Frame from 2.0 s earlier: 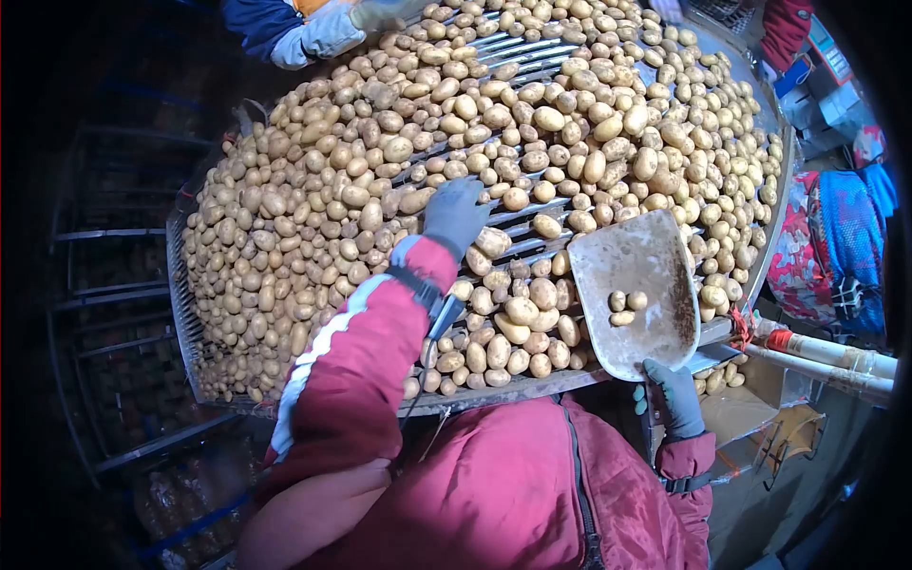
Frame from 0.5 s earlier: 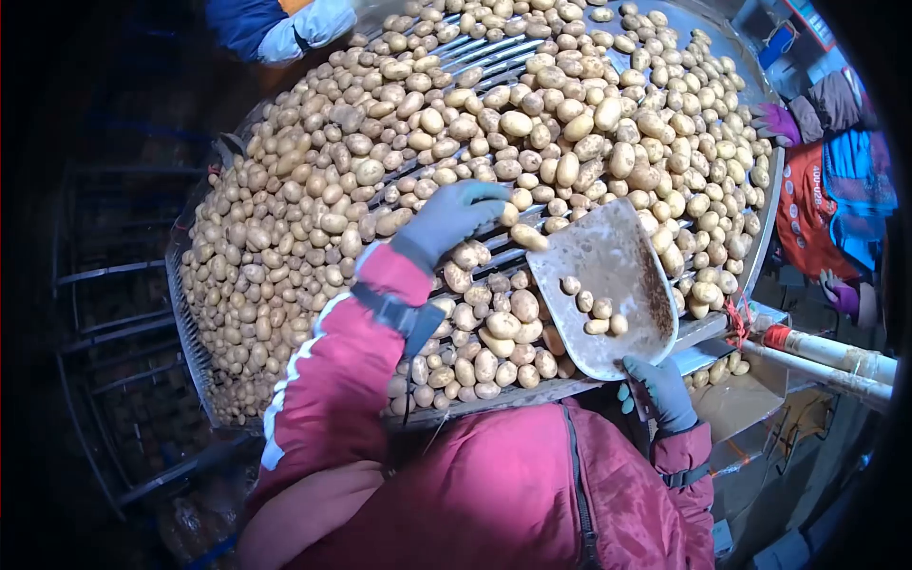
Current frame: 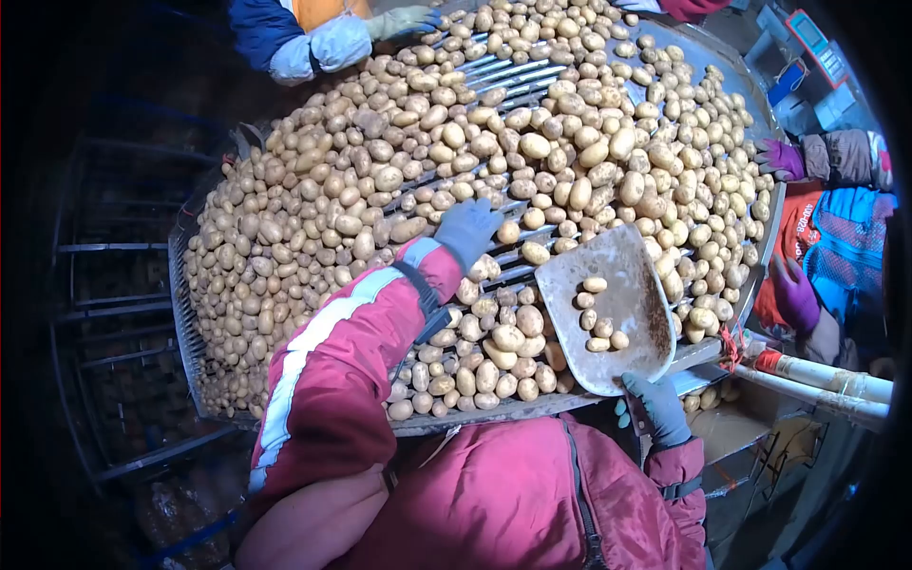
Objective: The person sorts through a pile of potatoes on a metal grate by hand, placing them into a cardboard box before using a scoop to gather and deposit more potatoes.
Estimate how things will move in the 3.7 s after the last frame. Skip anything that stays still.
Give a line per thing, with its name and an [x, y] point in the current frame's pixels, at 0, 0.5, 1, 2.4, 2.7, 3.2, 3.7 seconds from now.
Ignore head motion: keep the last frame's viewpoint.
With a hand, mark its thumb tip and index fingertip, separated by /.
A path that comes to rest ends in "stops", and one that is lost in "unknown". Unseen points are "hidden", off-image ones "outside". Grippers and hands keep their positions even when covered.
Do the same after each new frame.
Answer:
left hand: [490, 226]/[498, 221] [505, 213]/[502, 198] [485, 184]/[492, 166] [447, 195]/[444, 184] [457, 194]/[455, 177] [480, 217]/[481, 196] [474, 262]/[476, 236]
right hand: [627, 376]/[622, 383] [624, 375]/[618, 377] [622, 377]/[618, 376] [622, 371]/[617, 365] [620, 372]/[617, 363] [611, 369]/[606, 366] [609, 367]/[605, 370]

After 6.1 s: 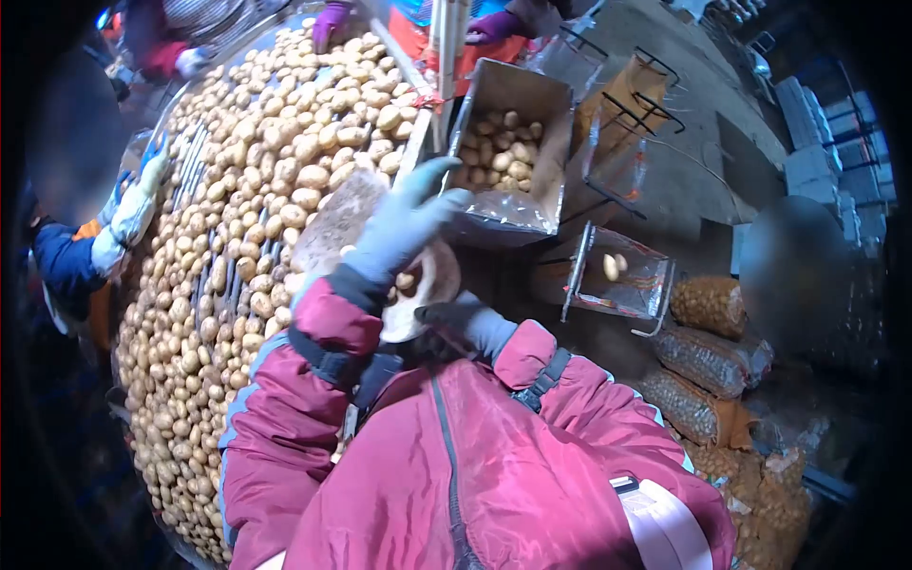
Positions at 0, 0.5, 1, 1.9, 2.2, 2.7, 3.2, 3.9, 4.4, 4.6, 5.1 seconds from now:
white plastic scoop: [373, 254] [397, 223] [361, 193] [329, 180] [330, 189] [334, 197] [349, 210] [358, 217] [425, 198] [429, 212] [399, 198]
small potato with a thin stalk: hidden hidden hidden hidden hidden hidden hidden [287, 222] [569, 168] [644, 208] hidden
left hand: [472, 215]/[457, 168] [272, 366]/[250, 351] [326, 243]/[282, 232] [318, 301]/[291, 293] [271, 294]/[259, 292] [262, 287]/[257, 265] [261, 276]/[255, 265] [295, 233]/[284, 224] [564, 176]/[569, 154] [628, 219]/[629, 191] [261, 279]/[252, 268]
right hand: [420, 311]/[425, 327] [432, 273]/[434, 281] [404, 237]/[405, 241] [367, 210]/[371, 223] [372, 220]/[376, 234] [373, 230]/[375, 241] [383, 251]/[389, 256] [406, 259]/[413, 272] [471, 257]/[459, 251] [478, 287]/[469, 280] [439, 244]/[439, 255]

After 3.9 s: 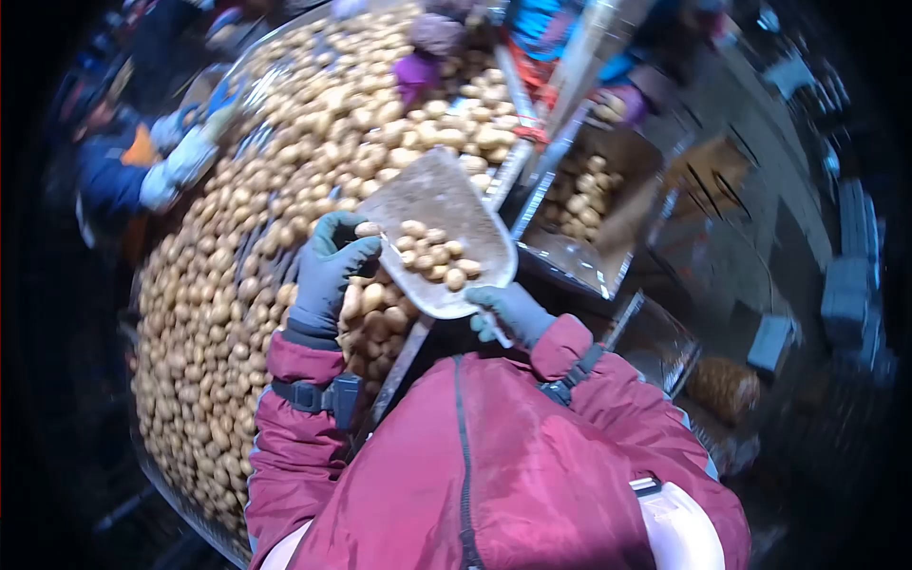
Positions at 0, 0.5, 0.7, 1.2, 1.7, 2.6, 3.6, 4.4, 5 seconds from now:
white plastic scoop: [436, 235] [509, 242] [505, 249] [482, 230] [416, 229] [374, 237] [373, 267] [380, 238] [357, 239]
small potato with a thin stalk: [368, 229] [655, 275] [700, 323] hidden hidden hidden hidden hidden hidden
left hand: [374, 244]/[364, 230] [648, 280]/[660, 263] [684, 330]/[693, 301] [324, 274]/[317, 259] [335, 297]/[322, 282] [275, 333]/[264, 320] [264, 323]/[253, 314] [297, 301]/[290, 292] [342, 456]/[340, 453]
right hand: [472, 292]/[474, 304] [535, 311]/[524, 299] [528, 333]/[521, 324] [508, 287]/[503, 294] [453, 275]/[454, 285] [414, 280]/[415, 292] [415, 302]/[418, 309] [418, 276]/[420, 288] [399, 270]/[401, 284]

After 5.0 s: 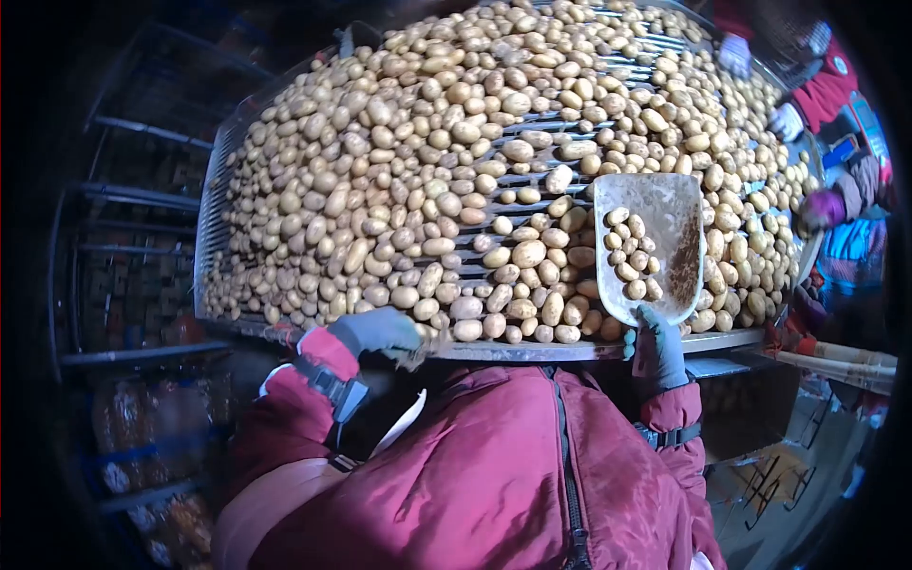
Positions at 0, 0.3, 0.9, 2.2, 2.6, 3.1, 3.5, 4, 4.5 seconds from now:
white plastic scoop: [648, 249] [643, 257] [626, 275] [627, 271] [628, 269] [632, 270] [637, 266] [612, 261] [604, 259]
brown scrap of debris: [422, 348] [435, 392] hidden hidden hidden hidden hidden hidden hidden
left hand: [413, 336]/[412, 330] [415, 287]/[414, 276] [538, 202]/[539, 197] [531, 178]/[538, 170] [538, 182]/[535, 161] [507, 242]/[502, 210] [500, 207]/[494, 187] [512, 177]/[514, 172] [438, 236]/[427, 212]
right hand: [647, 307]/[632, 312] [641, 313]/[626, 319] [631, 341]/[629, 334] [628, 332]/[621, 332] [631, 329]/[622, 332] [632, 331]/[622, 336] [635, 326]/[623, 333] [616, 328]/[613, 327] [611, 321]/[598, 326]

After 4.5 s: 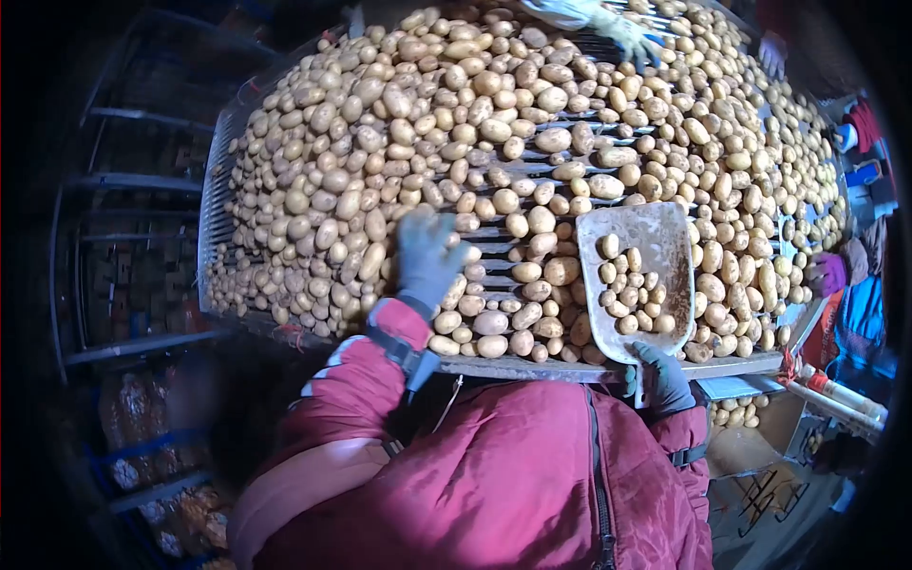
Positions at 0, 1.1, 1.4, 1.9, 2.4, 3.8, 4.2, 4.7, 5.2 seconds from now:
white plastic scoop: [637, 281] [738, 330] [721, 318] [670, 322] [667, 323] [683, 321] [675, 318] [673, 325] [674, 331]
left hand: [463, 246]/[451, 219] [689, 266]/[704, 245] [552, 246]/[556, 237] [601, 282]/[605, 258] [511, 288]/[514, 263] [484, 277]/[470, 251] [506, 305]/[503, 282] [492, 317]/[492, 311] [469, 288]/[480, 277]
right hand: [638, 346]/[625, 349] [708, 395]/[696, 390] [695, 383]/[683, 381] [663, 385]/[654, 378] [658, 385]/[649, 383] [664, 380]/[653, 378] [656, 378]/[644, 377] [655, 384]/[641, 383] [657, 390]/[644, 388]

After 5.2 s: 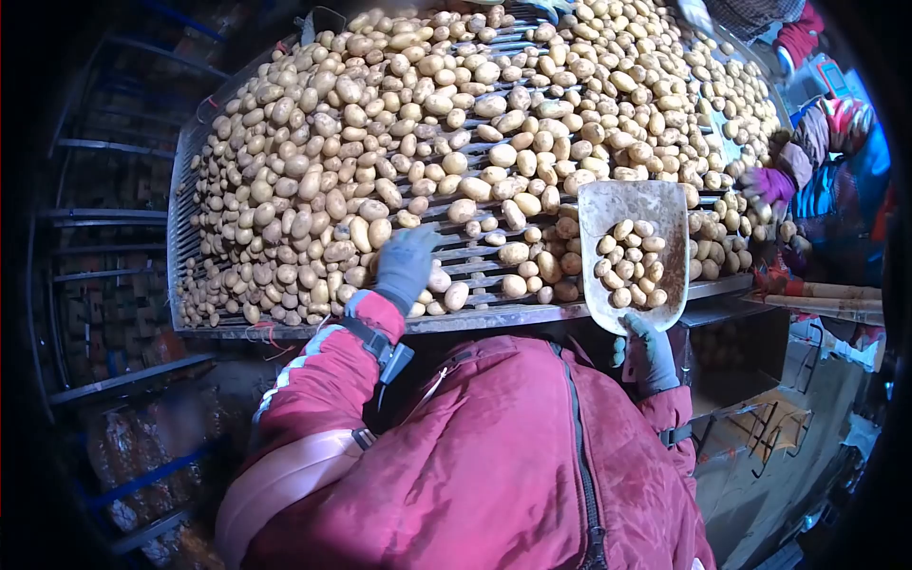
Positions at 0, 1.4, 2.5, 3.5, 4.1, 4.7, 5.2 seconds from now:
white plastic scoop: [634, 256] [621, 260] [631, 263] [605, 227] [572, 203] [574, 202] [612, 218]
left hand: [428, 249]/[438, 238] [493, 231]/[490, 214] [522, 247]/[529, 242] [369, 218]/[348, 201] [338, 231]/[311, 214] [360, 217]/[334, 199] [394, 153]/[367, 143]
right hand: [631, 317]/[618, 319] [623, 324]/[616, 321] [635, 329]/[629, 324] [609, 289]/[596, 296] [577, 268]/[571, 266] [578, 266]/[574, 264] [608, 285]/[596, 291]

